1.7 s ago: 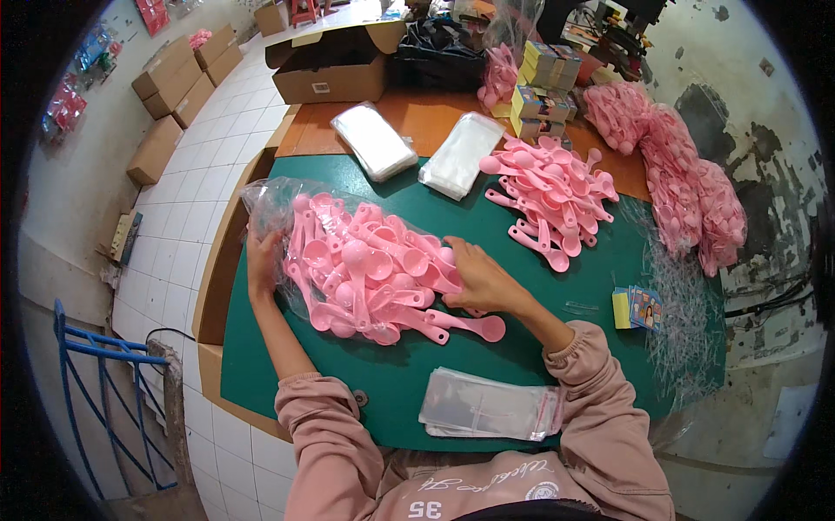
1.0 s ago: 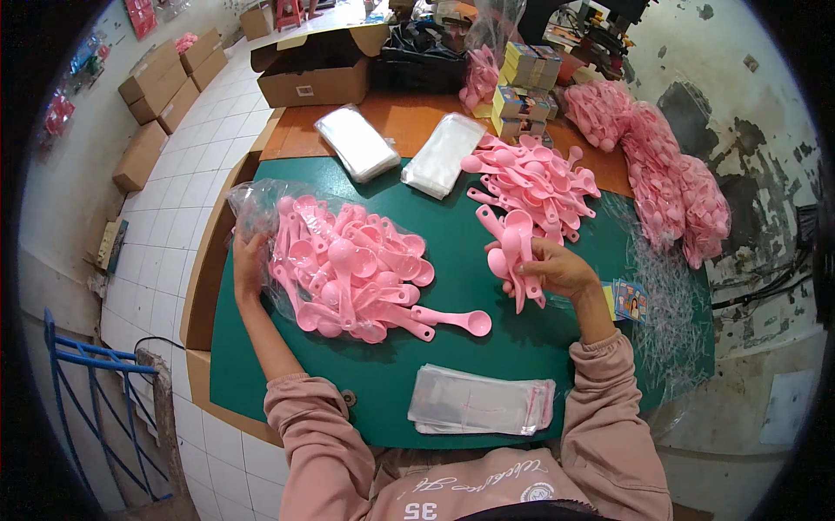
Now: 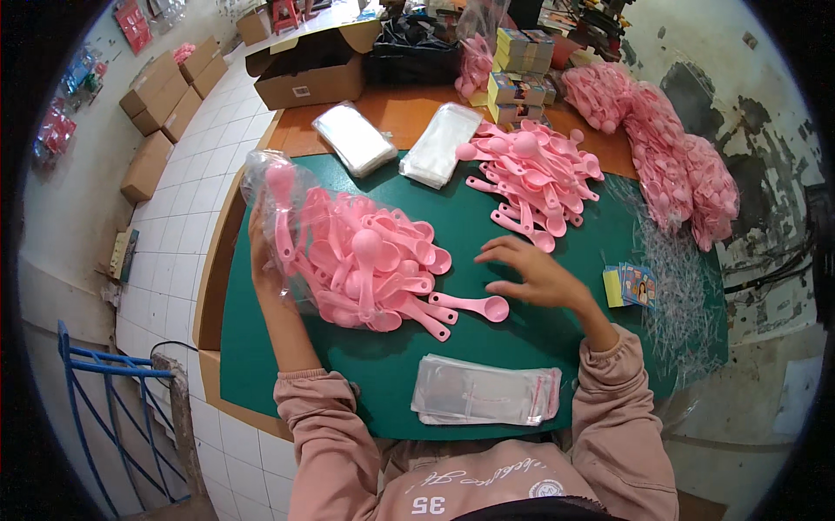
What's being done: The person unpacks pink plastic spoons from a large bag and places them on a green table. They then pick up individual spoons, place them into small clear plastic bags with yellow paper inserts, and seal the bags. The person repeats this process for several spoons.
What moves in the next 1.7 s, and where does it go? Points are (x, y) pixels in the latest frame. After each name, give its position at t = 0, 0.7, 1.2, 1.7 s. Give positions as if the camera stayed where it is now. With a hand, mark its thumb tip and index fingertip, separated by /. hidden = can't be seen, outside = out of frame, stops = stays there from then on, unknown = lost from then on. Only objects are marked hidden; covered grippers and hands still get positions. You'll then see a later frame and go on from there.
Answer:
large clear plastic bag: (287, 224) (255, 243) stops
bunch of pink spoons: hidden (401, 308) (379, 301) (410, 320)
left hand: (268, 207)/(268, 187) (235, 229)/(243, 217) stops
right hand: (491, 291)/(481, 254) (414, 326)/(411, 292) (384, 331)/(383, 296) (426, 342)/(430, 322)

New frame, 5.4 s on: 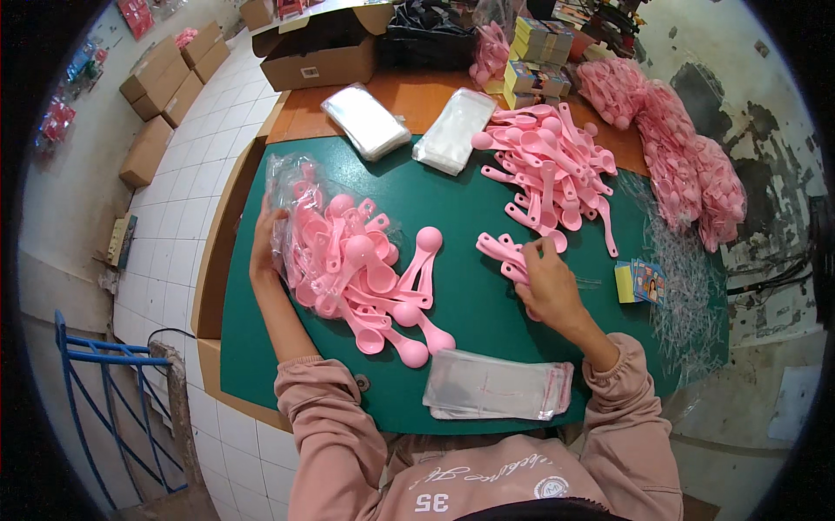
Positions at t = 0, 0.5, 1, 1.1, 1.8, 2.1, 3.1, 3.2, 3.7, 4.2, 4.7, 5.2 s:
large clear plastic bag: hidden hidden hidden (302, 217) (299, 218) (288, 209) (282, 223) (281, 222) (283, 220) (286, 216) stops
bunch of pink spoons: (511, 262) (565, 133) hidden hidden hidden hidden hidden hidden hidden hidden hidden hidden
bunch of pink spoons: (421, 264) (421, 264) (444, 254) (439, 257) (475, 252) (581, 128) hidden hidden hidden hidden hidden hidden
bunch of pink spoons: hidden hidden hidden hidden hidden hidden (474, 256) (477, 263) (417, 281) (439, 276) (436, 280) hidden
right hand: (517, 282)/(526, 257) (569, 164)/(566, 124) (454, 257)/(447, 248) (441, 274)/(441, 254) (479, 273)/(476, 267) (583, 144)/(584, 145) (466, 262)/(478, 239) (471, 275)/(487, 254) (439, 293)/(433, 273) (432, 300)/(436, 281) (447, 289)/(453, 266) (526, 154)/(513, 132)

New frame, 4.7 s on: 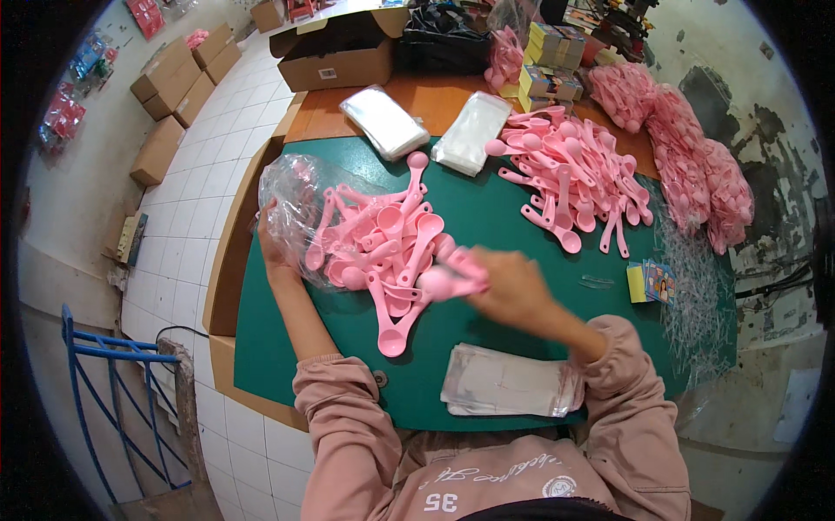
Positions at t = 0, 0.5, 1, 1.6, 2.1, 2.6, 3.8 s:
bunch of pink spoons: hidden hidden (461, 246) (422, 264) (443, 281) (512, 242) hidden
right hand: (465, 287)/(471, 264) (542, 157)/(529, 134) (465, 265)/(448, 243) (427, 294)/(412, 265) (466, 286)/(464, 272) (505, 231)/(483, 240) (427, 296)/(440, 269)

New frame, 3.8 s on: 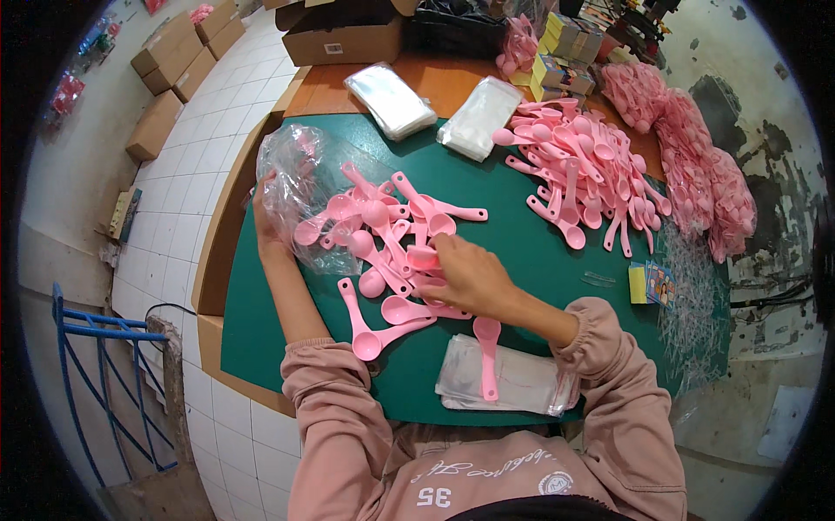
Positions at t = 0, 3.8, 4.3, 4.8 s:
bunch of pink spoons: hidden (422, 246) (478, 245) (484, 351)
right hand: (427, 282)/(442, 254) (472, 256)/(421, 240) (496, 273)/(491, 265) (507, 355)/(501, 345)

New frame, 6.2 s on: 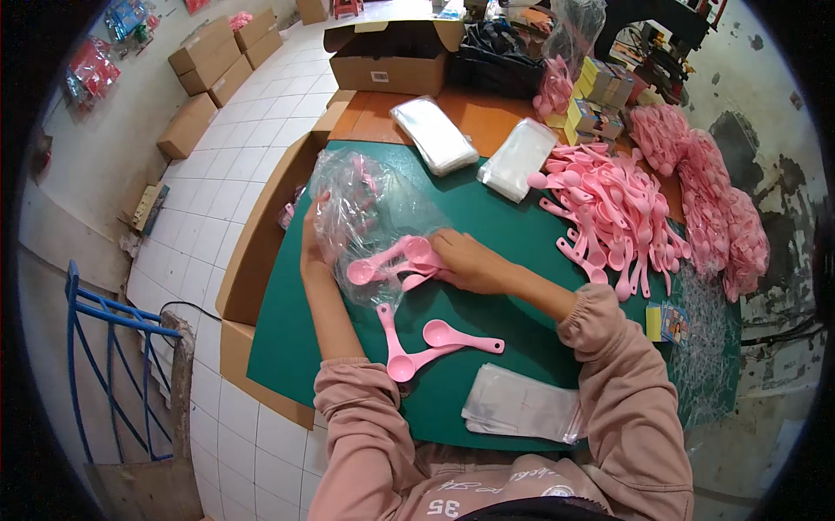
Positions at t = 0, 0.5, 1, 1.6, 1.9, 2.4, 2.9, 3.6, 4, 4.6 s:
large clear plastic bag: (368, 219) (370, 222) (368, 223) (369, 220) (371, 218) (383, 222) (389, 224) (403, 202) (471, 146) (579, 215)
bunch of pink spoons: (420, 258) (513, 304) (448, 328) hidden hidden hidden hidden hidden hidden hidden
pair of pink spoons: hidden (401, 272) (401, 272) (401, 272) (391, 268) (438, 283) (466, 327) hidden hidden hidden
small pink spoon piece: hidden (362, 173) (360, 173) (362, 174) (362, 163) (352, 161) (357, 167) (364, 125) (490, 46) (569, 196)
left hand: (326, 191)/(350, 183) (323, 193)/(344, 183) (323, 192)/(343, 182) (324, 192)/(346, 185) (328, 193)/(331, 171) (341, 203)/(311, 169) (338, 204)/(318, 171) (336, 183)/(323, 142) (480, 187)/(392, 61) (578, 241)/(555, 135)
right hand: (434, 277)/(428, 245) (514, 323)/(515, 301) (460, 348)/(462, 316) (609, 172)/(618, 153) (417, 288)/(390, 268) (457, 291)/(449, 278) (424, 361)/(415, 349) (550, 266)/(546, 244) (531, 248)/(523, 230) (558, 224)/(540, 217)

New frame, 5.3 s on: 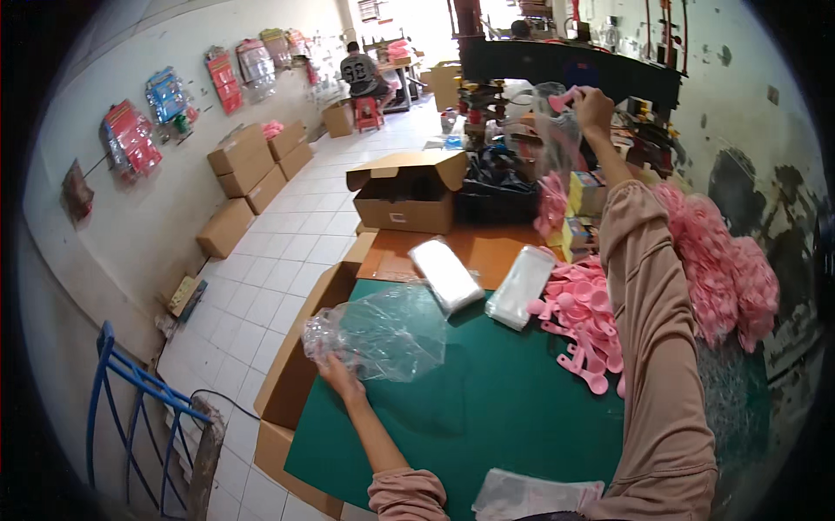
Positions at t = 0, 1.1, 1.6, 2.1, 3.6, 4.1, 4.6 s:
bunch of pink spoons: hidden hidden hidden hidden (613, 354) (600, 387) (606, 386)
left hand: (330, 354)/(317, 341) (487, 470)/(494, 430) (446, 485)/(453, 465) (490, 475)/(504, 456) (559, 482)/(564, 471) stops
right hand: (570, 90)/(572, 91) (759, 362)/(767, 344) (793, 334)/(797, 328) (545, 497)/(533, 485) (628, 372)/(637, 338) (614, 419)/(618, 396) (636, 412)/(636, 402)

